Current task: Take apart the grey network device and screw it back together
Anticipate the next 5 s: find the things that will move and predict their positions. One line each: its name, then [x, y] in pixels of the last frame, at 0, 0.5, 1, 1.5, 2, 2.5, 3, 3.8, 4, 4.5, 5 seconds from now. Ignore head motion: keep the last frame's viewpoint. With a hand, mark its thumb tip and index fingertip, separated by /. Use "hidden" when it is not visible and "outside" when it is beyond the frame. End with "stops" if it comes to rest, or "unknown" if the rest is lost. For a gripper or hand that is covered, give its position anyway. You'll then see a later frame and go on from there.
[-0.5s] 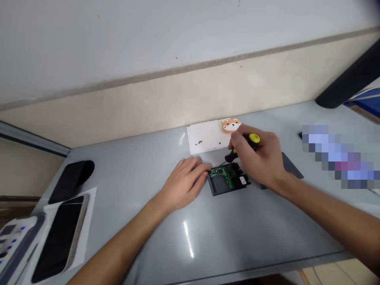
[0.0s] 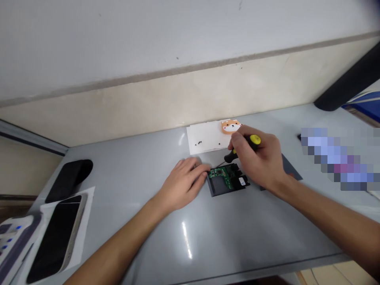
black and yellow screwdriver: [239, 150] [237, 153] [238, 152] [237, 153] [236, 153] [235, 152] [235, 153] [235, 153] [233, 156] [234, 155] [237, 154]
left hand: [204, 173]/[211, 172] [216, 197]/[213, 173] [215, 194]/[215, 172] [216, 194]/[216, 170] [217, 195]/[217, 169] stops

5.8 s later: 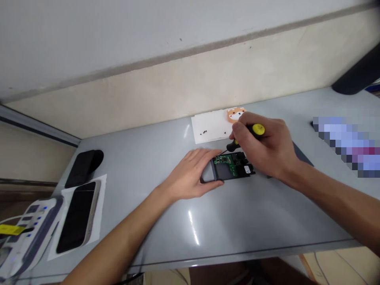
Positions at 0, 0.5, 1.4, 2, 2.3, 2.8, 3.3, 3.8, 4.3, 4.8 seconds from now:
black and yellow screwdriver: [240, 141] [258, 144] [301, 198] [325, 185] [323, 160] [337, 142] [328, 145] [280, 132] [266, 123] [301, 106]
green circuit board: [233, 165] [234, 165] [234, 165] [240, 165] [240, 165] [258, 171] [269, 200] [257, 189] stops
grey device base tray: [226, 169] [232, 171] [258, 176] [244, 174] [237, 169] [241, 173] [232, 162] [223, 162] [219, 157] [218, 157]
left hand: [223, 182]/[224, 154] [215, 168]/[216, 164] [220, 128]/[220, 130] [240, 152]/[237, 143] [246, 179]/[241, 154] [261, 189]/[256, 157] [264, 210]/[255, 177] [217, 168]/[224, 167] [212, 171]/[225, 167] [229, 204]/[241, 193]
right hand: [231, 125]/[244, 143] [248, 123]/[258, 148] [288, 188]/[288, 205] [314, 169]/[308, 187] [343, 141]/[316, 163] [373, 122]/[330, 141] [365, 124]/[321, 144] [291, 109]/[277, 130] [279, 97]/[265, 120] [339, 76]/[306, 100]

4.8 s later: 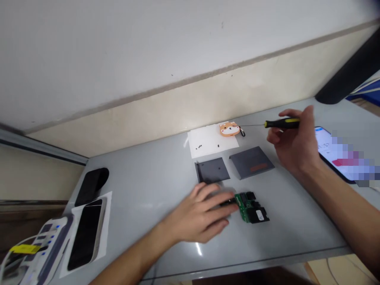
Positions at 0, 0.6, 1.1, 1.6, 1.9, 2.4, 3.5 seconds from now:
black and yellow screwdriver: [280, 123] [256, 140] [243, 149] stops
left hand: [223, 216]/[233, 206] [197, 182]/[207, 179] [197, 176]/[202, 166] [197, 177]/[202, 167] stops
right hand: [306, 100]/[283, 119] [249, 146]/[244, 134] [236, 156]/[234, 152] stops

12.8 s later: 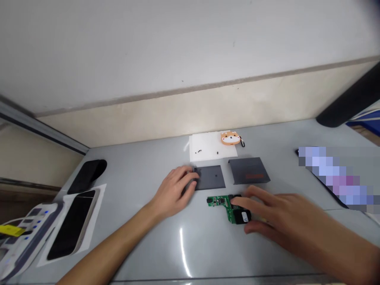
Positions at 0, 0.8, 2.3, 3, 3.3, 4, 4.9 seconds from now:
black and yellow screwdriver: hidden hidden [245, 167] [275, 151] [268, 147] [255, 152] [256, 153]
green circuit board: [231, 207] [214, 174] [215, 177] stops
left hand: [193, 181]/[199, 178] [199, 187]/[199, 162] [201, 190]/[203, 166] [218, 184]/[224, 170] stops
right hand: [248, 218]/[234, 203] [222, 185]/[217, 173] [237, 167]/[218, 157] [284, 118]/[268, 139] [274, 134]/[265, 146] [246, 153]/[249, 150] [245, 153]/[249, 151]

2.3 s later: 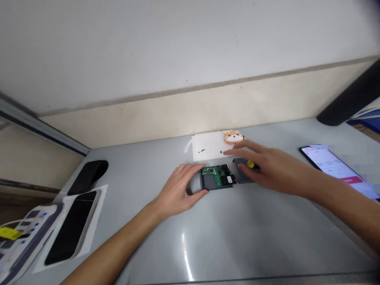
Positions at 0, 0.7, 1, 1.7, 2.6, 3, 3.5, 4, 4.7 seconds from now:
black and yellow screwdriver: [251, 165] [281, 148] [274, 144] [260, 150] [260, 151] [266, 152] [276, 152] [264, 162] [260, 163]
left hand: [206, 189]/[208, 165] [224, 183]/[229, 169] [221, 183]/[226, 170] [222, 183]/[227, 171] [222, 183]/[227, 171] [221, 184]/[227, 169] [221, 183]/[225, 166] [215, 173]/[216, 172] [212, 170]/[214, 171]
right hand: [243, 165]/[223, 155] [289, 115]/[273, 137] [280, 130]/[269, 144] [251, 151]/[254, 148] [250, 151]/[253, 150] [260, 145]/[263, 151] [269, 142]/[276, 149] [254, 155]/[263, 163] [251, 156]/[259, 162]

